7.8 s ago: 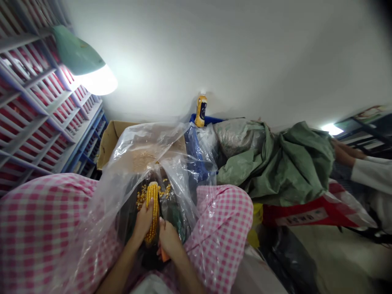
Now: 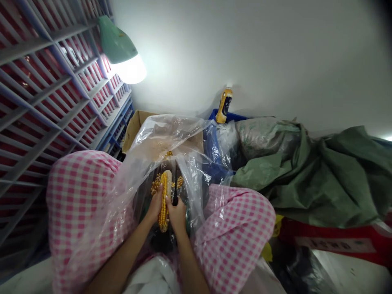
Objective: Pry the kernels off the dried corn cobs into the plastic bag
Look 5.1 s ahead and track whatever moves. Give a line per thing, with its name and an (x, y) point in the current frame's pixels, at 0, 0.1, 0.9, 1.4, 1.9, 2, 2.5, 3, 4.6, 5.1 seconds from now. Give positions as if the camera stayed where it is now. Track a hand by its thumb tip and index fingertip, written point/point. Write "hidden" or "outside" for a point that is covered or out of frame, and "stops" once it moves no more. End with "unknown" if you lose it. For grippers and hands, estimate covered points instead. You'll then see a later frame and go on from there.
yellow dried corn cob: (165, 201) (164, 200) (161, 197) (163, 198) (166, 199) (168, 201) (164, 196) (163, 197) (163, 196) (172, 206)
orange-handled scissors with black blades: (175, 199) (175, 200) (176, 203) (177, 205) (181, 200) (180, 200) (177, 233) (178, 259) (169, 254) (174, 235)
left hand: (163, 184)/(171, 191) (162, 184)/(169, 190) (155, 185)/(168, 188) (159, 185)/(167, 187) (164, 185)/(170, 189) (166, 185)/(172, 189) (160, 183)/(170, 189) (159, 185)/(168, 189) (158, 185)/(169, 192) (166, 192)/(179, 200)

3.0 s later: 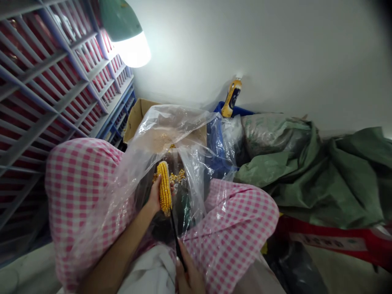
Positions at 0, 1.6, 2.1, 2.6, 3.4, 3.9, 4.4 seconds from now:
yellow dried corn cob: (165, 189) (165, 188) (173, 198) (166, 189) stops
orange-handled scissors with black blades: (178, 249) (170, 245) (175, 227) (177, 245) (170, 240) (172, 239) (175, 244)
left hand: (161, 177)/(170, 181) (160, 177)/(170, 185) (168, 184)/(180, 192) (159, 178)/(175, 182) (159, 179)/(173, 186) stops
right hand: (179, 257)/(177, 242) (170, 250)/(168, 236) (173, 230)/(165, 234) (175, 248)/(171, 247) (170, 238)/(162, 249) (169, 240)/(165, 246) (172, 251)/(169, 248)

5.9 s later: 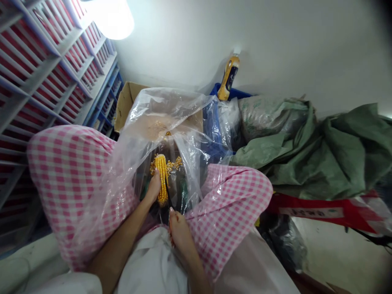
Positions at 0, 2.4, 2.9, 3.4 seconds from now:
orange-handled scissors with black blades: (170, 209) (177, 196) (180, 200) (180, 202)
right hand: (172, 210)/(165, 222) (177, 195)/(174, 203) (181, 203)/(176, 213) (179, 205)/(175, 213)

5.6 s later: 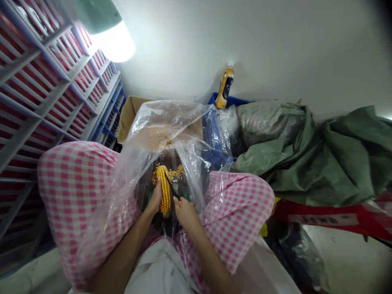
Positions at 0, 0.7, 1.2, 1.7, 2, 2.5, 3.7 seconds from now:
right hand: (175, 198)/(175, 205) (178, 198)/(178, 205) stops

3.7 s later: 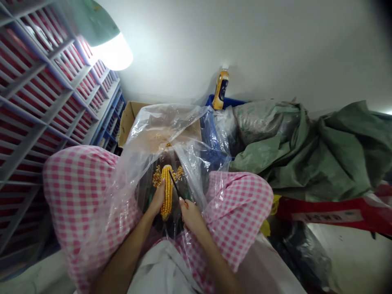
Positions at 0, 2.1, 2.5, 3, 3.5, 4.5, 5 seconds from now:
orange-handled scissors with black blades: (180, 198) (188, 189) (192, 186) (184, 203) (185, 198) (174, 217) (173, 224)
right hand: (181, 199)/(179, 209) (188, 191)/(188, 201) (191, 185)/(190, 193) (185, 205)/(180, 215) (185, 201)/(182, 210) (174, 221)/(171, 225) (174, 228)/(172, 230)

